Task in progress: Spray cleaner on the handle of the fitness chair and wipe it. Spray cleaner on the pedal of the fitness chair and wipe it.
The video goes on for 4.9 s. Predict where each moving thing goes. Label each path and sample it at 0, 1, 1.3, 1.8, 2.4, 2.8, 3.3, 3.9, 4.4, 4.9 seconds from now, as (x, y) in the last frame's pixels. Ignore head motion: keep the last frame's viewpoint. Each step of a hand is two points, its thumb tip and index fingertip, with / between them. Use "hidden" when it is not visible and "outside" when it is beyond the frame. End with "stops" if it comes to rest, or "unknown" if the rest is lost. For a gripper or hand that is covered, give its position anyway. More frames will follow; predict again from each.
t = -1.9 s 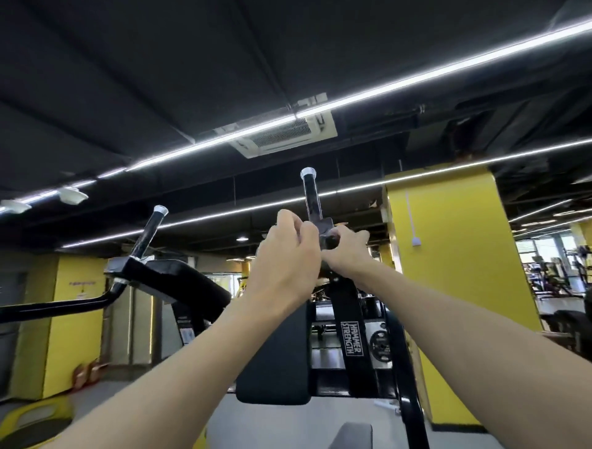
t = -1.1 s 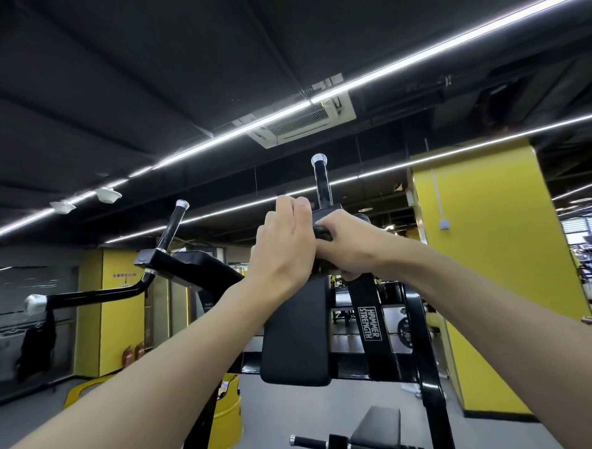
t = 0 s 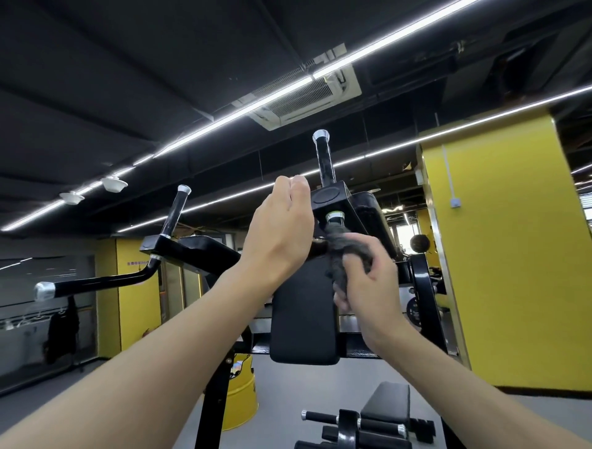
dark gray cleaning cloth: (344, 258) (307, 286) (207, 386) outside outside outside outside outside outside outside
left hand: (295, 175)/(310, 200) (273, 210)/(299, 234) (210, 369)/(232, 398) outside outside outside outside outside outside outside
right hand: (348, 252)/(341, 238) (307, 278)/(302, 273) (211, 384)/(205, 372) outside outside outside outside outside outside outside

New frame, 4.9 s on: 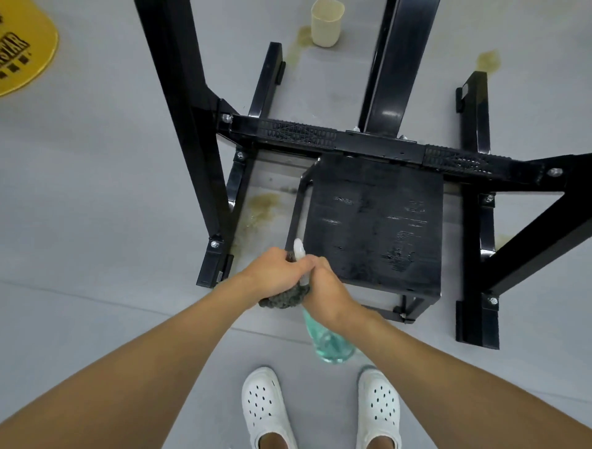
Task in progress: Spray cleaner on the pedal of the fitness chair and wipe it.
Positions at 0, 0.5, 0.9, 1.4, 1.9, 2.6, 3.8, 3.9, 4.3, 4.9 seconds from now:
dark gray cleaning cloth: (286, 295) (268, 243) (261, 222) (288, 197) (321, 167) (328, 168) (339, 160) (342, 172) (346, 173) (344, 163)
green spray bottle with white nozzle: (324, 329) (252, 237) (270, 230) (278, 236) stops
left hand: (313, 258)/(300, 281) (253, 208)/(245, 215) (273, 208)/(263, 204) (307, 170)/(319, 190) (315, 178)/(312, 158) (316, 181)/(317, 171) (320, 181)/(322, 174) (320, 181)/(322, 174) (321, 182)/(323, 177) (350, 192)/(327, 176)
right hand: (291, 290)/(293, 268) (297, 210)/(289, 197) (292, 196)/(286, 191) (287, 196)/(290, 162) (322, 171)/(322, 157) (331, 173)/(325, 168) (346, 161)/(343, 159) (341, 178)/(334, 178) (350, 177)/(344, 177) (343, 170)/(341, 160)

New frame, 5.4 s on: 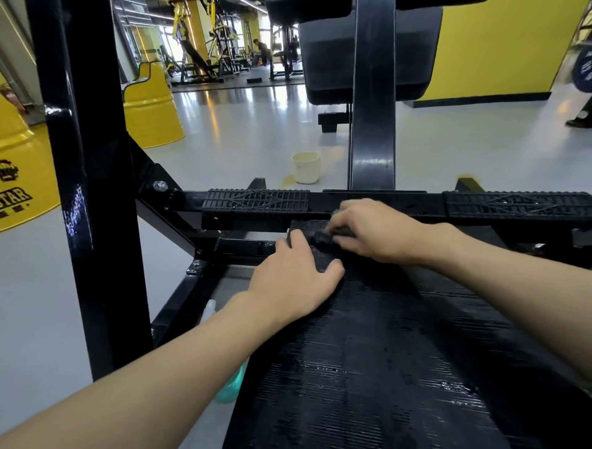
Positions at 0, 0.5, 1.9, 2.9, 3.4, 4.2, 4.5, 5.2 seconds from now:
dark gray cleaning cloth: (326, 240) (341, 223) (377, 239) (414, 234) (436, 233) (483, 222) (487, 227) (481, 233)
left hand: (337, 260)/(301, 248) (337, 260)/(302, 251) (374, 281)/(334, 258) (389, 285)/(377, 255) (431, 299)/(393, 254) (431, 301)/(411, 257) stops
right hand: (333, 239)/(326, 237) (340, 221)/(348, 219) (380, 240)/(372, 235) (420, 238)/(417, 238) (449, 231)/(439, 224) (489, 224)/(486, 223) (494, 227)/(486, 219) (488, 233)/(476, 224)

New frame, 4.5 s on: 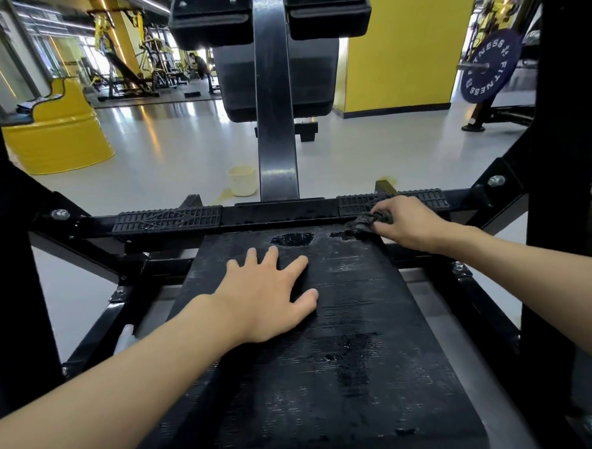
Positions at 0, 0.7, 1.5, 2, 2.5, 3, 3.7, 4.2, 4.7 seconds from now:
dark gray cleaning cloth: (367, 224) (363, 229) (354, 243) (344, 238) (329, 230) (310, 254) (297, 240) (282, 263) (283, 240)
left hand: (314, 290)/(304, 254) (315, 291)/(304, 254) (313, 292)/(304, 255) (304, 289)/(282, 265) (295, 293)/(285, 267) (291, 298)/(285, 265) (271, 305)/(256, 260) (244, 300)/(250, 263) (229, 296)/(236, 268)
right hand: (370, 223)/(367, 217) (366, 229)/(359, 222) (356, 248)/(354, 244) (345, 239)/(346, 235) (335, 233)/(344, 237) (315, 259)/(321, 261) (301, 244)/(308, 248) (287, 266)/(292, 269) (287, 242)/(291, 243)

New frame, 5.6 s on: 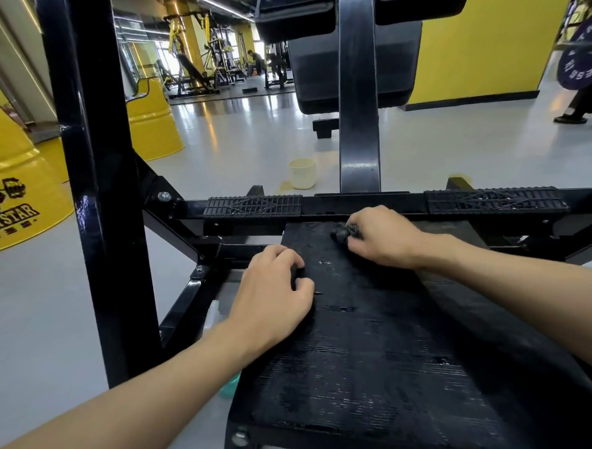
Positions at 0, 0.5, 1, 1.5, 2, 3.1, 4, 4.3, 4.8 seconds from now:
dark gray cleaning cloth: (345, 234) (317, 253) (316, 230) (296, 250) (288, 241) (305, 249) (288, 251) (287, 267) (309, 259)
left hand: (301, 275)/(304, 264) (294, 269)/(294, 251) (291, 268)/(287, 246) (287, 267)/(282, 247) (278, 268)/(274, 247) (277, 269)/(276, 245) (269, 271)/(274, 247) (269, 272)/(275, 247) (273, 273)/(288, 250)
right hand: (347, 238)/(355, 243) (324, 253)/(328, 257) (326, 231)/(333, 233) (303, 251)/(310, 255) (295, 239)/(301, 239) (309, 253)/(289, 237) (310, 258)/(283, 261) (305, 275)/(276, 277) (336, 264)/(301, 264)

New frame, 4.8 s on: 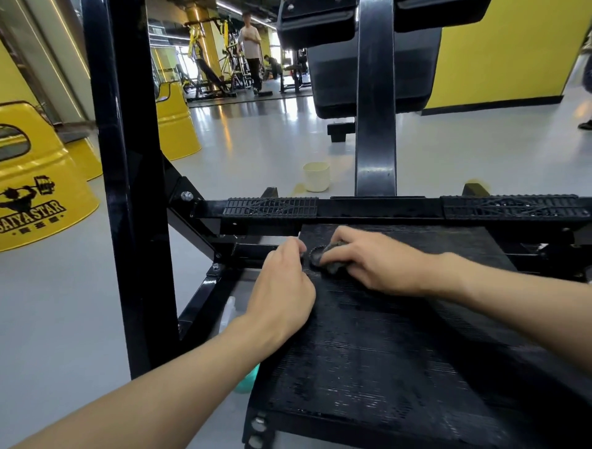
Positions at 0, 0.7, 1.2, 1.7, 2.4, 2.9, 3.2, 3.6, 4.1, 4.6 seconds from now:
dark gray cleaning cloth: (326, 259) (340, 276) (362, 266) (395, 244) (411, 267) (456, 244) (454, 265) (475, 268) (484, 272) (449, 306)
left hand: (290, 272)/(305, 250) (316, 268)/(320, 264) (339, 276)/(328, 265) (371, 291)/(347, 268) (399, 295)/(367, 275) (413, 298)/(396, 280) (438, 316)/(406, 281) (434, 316)/(398, 288) (430, 316)/(402, 286) (421, 324)/(405, 285)
right hand: (351, 265)/(318, 264) (364, 290)/(332, 291) (390, 273)/(356, 273) (416, 250)/(385, 247) (442, 278)/(406, 275) (483, 250)/(445, 244) (493, 278)/(451, 273) (512, 281)/(468, 275) (522, 284)/(477, 276) (480, 321)/(436, 315)

